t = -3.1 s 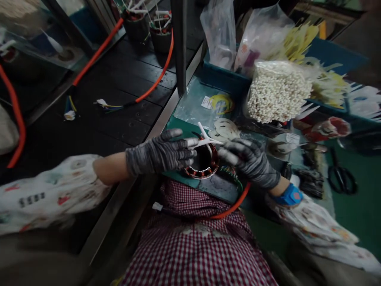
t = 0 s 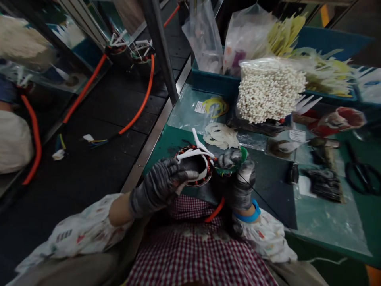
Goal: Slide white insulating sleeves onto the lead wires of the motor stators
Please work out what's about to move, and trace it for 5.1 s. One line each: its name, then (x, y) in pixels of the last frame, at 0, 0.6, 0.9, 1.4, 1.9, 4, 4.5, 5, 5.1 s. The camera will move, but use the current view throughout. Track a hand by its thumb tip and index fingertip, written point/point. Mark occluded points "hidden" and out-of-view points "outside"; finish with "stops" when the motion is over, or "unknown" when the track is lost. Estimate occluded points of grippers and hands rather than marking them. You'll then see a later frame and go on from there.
motor stator with orange cable and white sleeves: (194, 165) (192, 165) (192, 164) (193, 164) (191, 179) (210, 182) (216, 179) (199, 160) (201, 160)
left hand: (182, 176)/(194, 171) (185, 184)/(198, 180) (175, 192)/(184, 191) (189, 161)/(196, 147) (177, 191)/(187, 161) (212, 208)/(204, 169) (216, 202)/(215, 165) (197, 168)/(195, 136) (194, 165)/(201, 155)
right hand: (243, 163)/(220, 156) (209, 180)/(206, 168) (186, 175)/(180, 165) (184, 175)/(184, 171) (187, 193)/(179, 191) (223, 192)/(228, 165) (223, 192)/(218, 176) (204, 156)/(200, 145) (207, 160)/(202, 153)

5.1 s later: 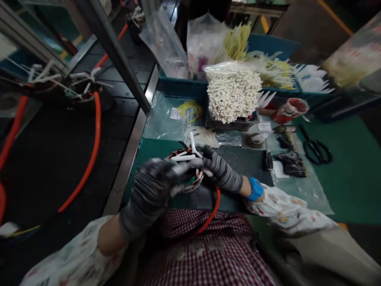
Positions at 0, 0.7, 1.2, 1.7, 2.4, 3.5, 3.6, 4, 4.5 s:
white cable tie: hidden hidden hidden (201, 201) (196, 190) (195, 163) hidden hidden hidden
left hand: (179, 176)/(184, 164) (173, 190)/(187, 187) (193, 187)/(188, 184) (193, 189)/(190, 183) (194, 189)/(194, 183) (190, 190)/(192, 188) (180, 185)/(186, 185) (171, 186)/(179, 186) (182, 185)/(180, 185)
right hand: (191, 168)/(184, 162) (236, 117)/(244, 115) (285, 145)/(279, 138) (215, 227)/(204, 217) (193, 180)/(188, 177) (198, 153)/(193, 150) (197, 159)/(201, 143) (185, 163)/(174, 151) (215, 116)/(218, 105)

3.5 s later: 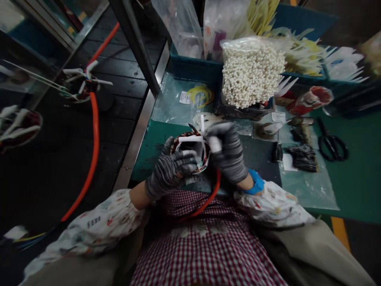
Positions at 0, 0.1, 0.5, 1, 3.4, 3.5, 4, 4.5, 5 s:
white cable tie: hidden hidden hidden hidden hidden (201, 180) (198, 172) stops
left hand: (195, 175)/(197, 172) (186, 169)/(191, 169) (178, 167)/(185, 169) (188, 169)/(186, 168) (197, 176)/(193, 167) (198, 177)/(194, 167) (197, 174)/(196, 166) stops
right hand: (207, 137)/(202, 134) (205, 143)/(210, 127) (192, 147)/(181, 135) (227, 101)/(231, 90) unknown

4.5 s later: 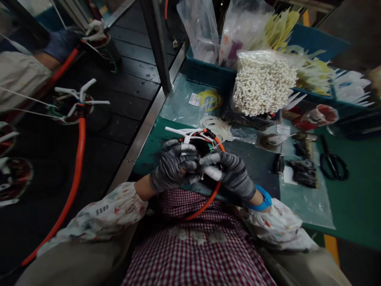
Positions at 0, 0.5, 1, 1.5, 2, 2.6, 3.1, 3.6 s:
motor stator with orange cable and white sleeves: (198, 154) (199, 155) (196, 152) (198, 151) (202, 171) (202, 171) (214, 171) (232, 167)
white cable tie: (202, 172) (201, 170) (203, 180) (200, 172) (207, 213) (209, 214) (219, 211) (230, 208)
small snips with pale handle: hidden hidden hidden hidden (219, 201) (219, 201) (236, 197) (254, 186)
left hand: (201, 173)/(199, 166) (199, 172)/(199, 169) (185, 175)/(172, 148) (198, 143)/(192, 130) (190, 190)/(185, 163) (192, 192)/(188, 170) (219, 185)/(228, 162) (250, 170)/(244, 147)
right hand: (203, 168)/(200, 166) (197, 183)/(194, 188) (285, 140)/(289, 139) unknown

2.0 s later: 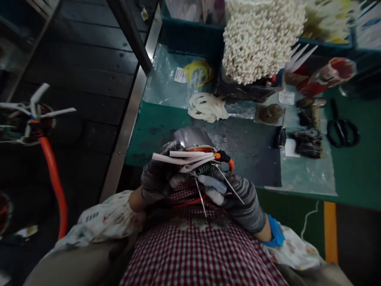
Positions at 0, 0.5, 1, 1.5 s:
motor stator with orange cable and white sleeves: (193, 155) (192, 155) (204, 153) (226, 147)
white cable tie: (201, 197) (201, 198) (212, 194) (225, 189)
small snips with pale handle: (213, 184) (212, 184) (231, 177) (250, 164)
left hand: (182, 176)/(170, 149) (183, 178)/(171, 156) (210, 168)/(217, 142) (244, 147)/(237, 122)
right hand: (208, 186)/(202, 175) (205, 183)/(205, 178) (222, 176)/(225, 171) (237, 163)/(240, 161)

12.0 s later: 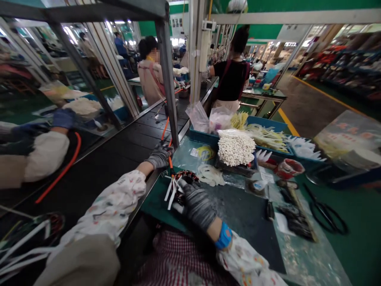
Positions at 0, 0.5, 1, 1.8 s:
motor stator with orange cable and white sleeves: (185, 188) (199, 194) (206, 201) (200, 204)
right hand: (172, 207)/(175, 181) (210, 202)/(208, 187) (216, 252)/(216, 242) unknown

